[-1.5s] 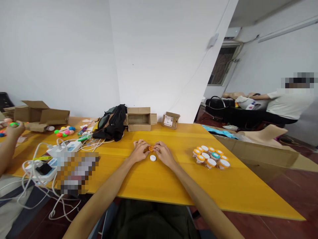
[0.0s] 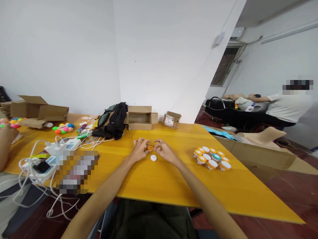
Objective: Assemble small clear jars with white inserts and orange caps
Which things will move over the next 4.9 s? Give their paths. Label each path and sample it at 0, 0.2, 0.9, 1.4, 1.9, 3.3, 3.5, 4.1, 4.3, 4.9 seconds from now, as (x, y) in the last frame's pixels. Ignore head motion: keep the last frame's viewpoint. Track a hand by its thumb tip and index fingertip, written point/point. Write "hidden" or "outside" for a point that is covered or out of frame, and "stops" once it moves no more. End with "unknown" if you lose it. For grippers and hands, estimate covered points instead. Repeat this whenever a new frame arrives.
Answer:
left hand: (150, 150)/(151, 144) (149, 151)/(153, 145) (156, 159)/(154, 158) (155, 159)/(154, 158) (156, 159)/(155, 158) (156, 159)/(155, 158) (156, 159)/(156, 157) (156, 159)/(157, 156) (156, 159)/(157, 157) (156, 159)/(154, 158)
right hand: (154, 150)/(153, 152) (158, 153)/(158, 155) (155, 156)/(154, 158) (155, 156)/(154, 158) (155, 156)/(153, 158) (156, 157)/(152, 158) (155, 157)/(151, 158) (159, 156)/(151, 158) (158, 156)/(151, 158) (156, 155)/(152, 158)

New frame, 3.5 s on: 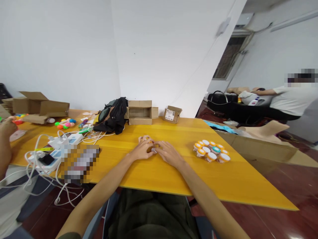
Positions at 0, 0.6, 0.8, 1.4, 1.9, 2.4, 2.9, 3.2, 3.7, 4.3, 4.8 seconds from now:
left hand: (156, 153)/(156, 151) (156, 152)/(157, 150) (156, 152)/(157, 150) (156, 152)/(154, 152) (156, 152)/(155, 152) (156, 152)/(156, 151) (156, 149)/(156, 150) (155, 149)/(155, 152) (154, 149)/(155, 152) (149, 144)/(153, 143) (152, 142)/(153, 141)
right hand: (156, 151)/(152, 151) (159, 150)/(151, 152) (158, 150)/(151, 152) (156, 149)/(152, 151) (156, 149)/(153, 152) (155, 149)/(153, 151) (158, 146)/(155, 149) (158, 147)/(155, 149) (154, 152)/(151, 148) (154, 151)/(152, 142) (159, 147)/(154, 141)

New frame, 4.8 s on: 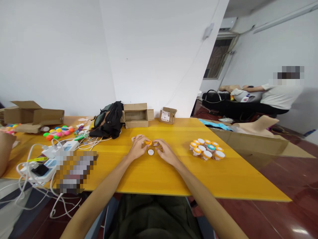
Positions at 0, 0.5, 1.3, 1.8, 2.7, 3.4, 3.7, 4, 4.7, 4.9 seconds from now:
orange cap: (149, 143) (152, 145) (153, 147) (152, 150) stops
left hand: (149, 144)/(150, 143) (151, 148)/(152, 144) (152, 154)/(152, 149) stops
right hand: (156, 149)/(151, 143) (152, 146)/(153, 148) (152, 148)/(155, 150) (150, 152)/(151, 153) (151, 152)/(148, 151) stops

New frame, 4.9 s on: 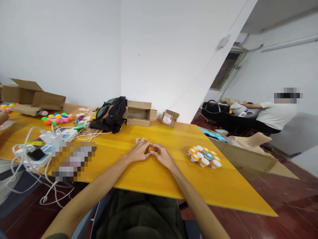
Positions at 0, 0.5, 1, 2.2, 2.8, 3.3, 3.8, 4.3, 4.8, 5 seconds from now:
left hand: (151, 153)/(153, 149) (151, 153)/(153, 149) (150, 153)/(153, 149) (139, 145)/(144, 142) (138, 143)/(144, 142) (152, 153)/(151, 149) (152, 150)/(152, 147) (151, 151)/(153, 146) stops
right hand: (150, 151)/(148, 150) (150, 151)/(149, 150) (150, 151)/(148, 150) (155, 147)/(151, 147) (148, 152)/(147, 148) (149, 150)/(149, 147) stops

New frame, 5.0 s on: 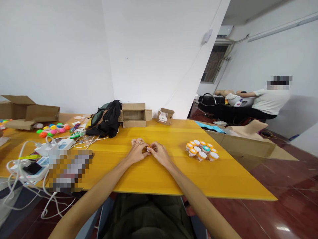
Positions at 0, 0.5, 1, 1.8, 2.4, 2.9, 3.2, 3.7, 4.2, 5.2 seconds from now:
left hand: (151, 153)/(151, 149) (141, 153)/(144, 147) (137, 144)/(142, 146) (144, 140)/(146, 142) (149, 143)/(150, 144) (151, 146)/(150, 146) (151, 146)/(150, 146) stops
right hand: (147, 148)/(148, 149) (150, 146)/(148, 147) (157, 147)/(150, 147) (152, 143)/(152, 146) (151, 144)/(149, 144) (153, 143)/(152, 139) (152, 144)/(152, 142) (153, 145)/(152, 142) (153, 146)/(152, 143) (151, 146)/(151, 144)

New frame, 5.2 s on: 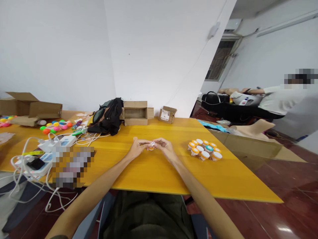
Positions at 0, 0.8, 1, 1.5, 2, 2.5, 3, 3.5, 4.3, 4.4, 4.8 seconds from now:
white round lid insert: (153, 143) (152, 143) (152, 144) (152, 144) (151, 144) (152, 144) (153, 142) (159, 139) (152, 144) stops
small white plastic piece: hidden hidden hidden hidden hidden hidden hidden (142, 149) (148, 146) stops
left hand: (152, 145)/(154, 145) (153, 147)/(153, 143) (153, 147)/(153, 143) (153, 145)/(153, 145) (152, 146)/(152, 145) (152, 145)/(153, 145) (153, 146)/(152, 143) (143, 143)/(142, 146) (151, 142)/(147, 146) stops
right hand: (152, 145)/(153, 142) (152, 144)/(152, 142) (151, 144)/(152, 143) (151, 145)/(151, 144) (151, 145)/(152, 144) (151, 145)/(152, 143) (153, 143)/(153, 143) (158, 138)/(158, 138) (151, 145)/(150, 143) (151, 145)/(150, 143) (149, 146)/(149, 145)

